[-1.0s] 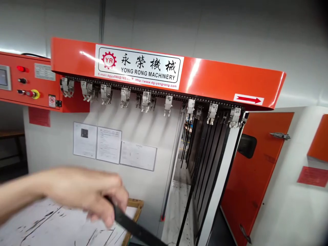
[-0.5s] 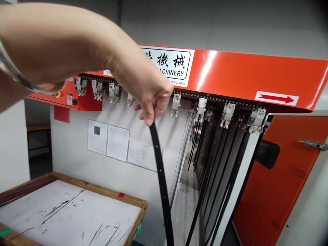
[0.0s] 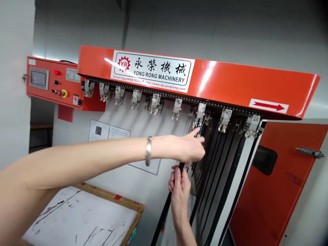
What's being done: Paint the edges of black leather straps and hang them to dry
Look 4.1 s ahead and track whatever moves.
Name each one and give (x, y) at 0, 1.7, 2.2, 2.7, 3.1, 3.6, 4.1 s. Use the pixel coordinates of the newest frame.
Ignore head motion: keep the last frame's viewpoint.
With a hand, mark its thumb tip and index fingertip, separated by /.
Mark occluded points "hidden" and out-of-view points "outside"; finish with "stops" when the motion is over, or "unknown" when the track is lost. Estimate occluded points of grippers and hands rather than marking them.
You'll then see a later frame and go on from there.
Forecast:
left hand: (206, 162)/(205, 157) outside/(28, 220) unknown

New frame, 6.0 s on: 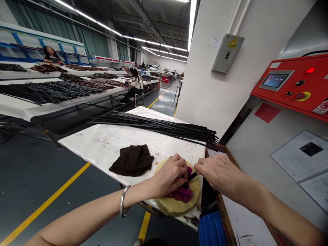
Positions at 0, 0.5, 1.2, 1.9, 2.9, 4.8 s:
black leather strap: (193, 176) (197, 172) (187, 179) (187, 180) hidden hidden
left hand: (187, 181)/(186, 181) (187, 174)/(186, 172) (138, 157)/(138, 155) (138, 158)/(139, 156) (181, 189)/(184, 182) unknown
right hand: (206, 170)/(203, 178) (211, 174)/(204, 172) (193, 181)/(189, 181) (192, 182)/(188, 182) unknown

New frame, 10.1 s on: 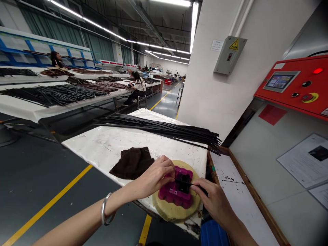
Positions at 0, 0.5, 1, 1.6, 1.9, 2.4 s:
black leather strap: (189, 184) (188, 182) (196, 186) (196, 179) (204, 178) (193, 178)
left hand: (175, 178)/(172, 182) (175, 178)/(173, 182) (184, 183)/(182, 186) (188, 185)/(187, 186) (193, 184)/(190, 182) (165, 139)/(167, 143)
right hand: (193, 185)/(191, 190) (194, 185)/(191, 189) (204, 187)/(202, 192) (207, 174)/(208, 183) (212, 180)/(209, 179) (200, 182)/(195, 181)

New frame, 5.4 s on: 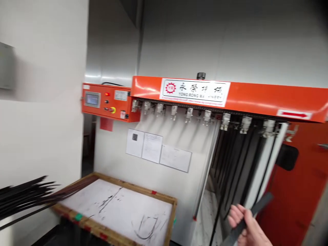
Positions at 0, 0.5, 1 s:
black leather strap: (242, 225) (223, 182) (234, 187)

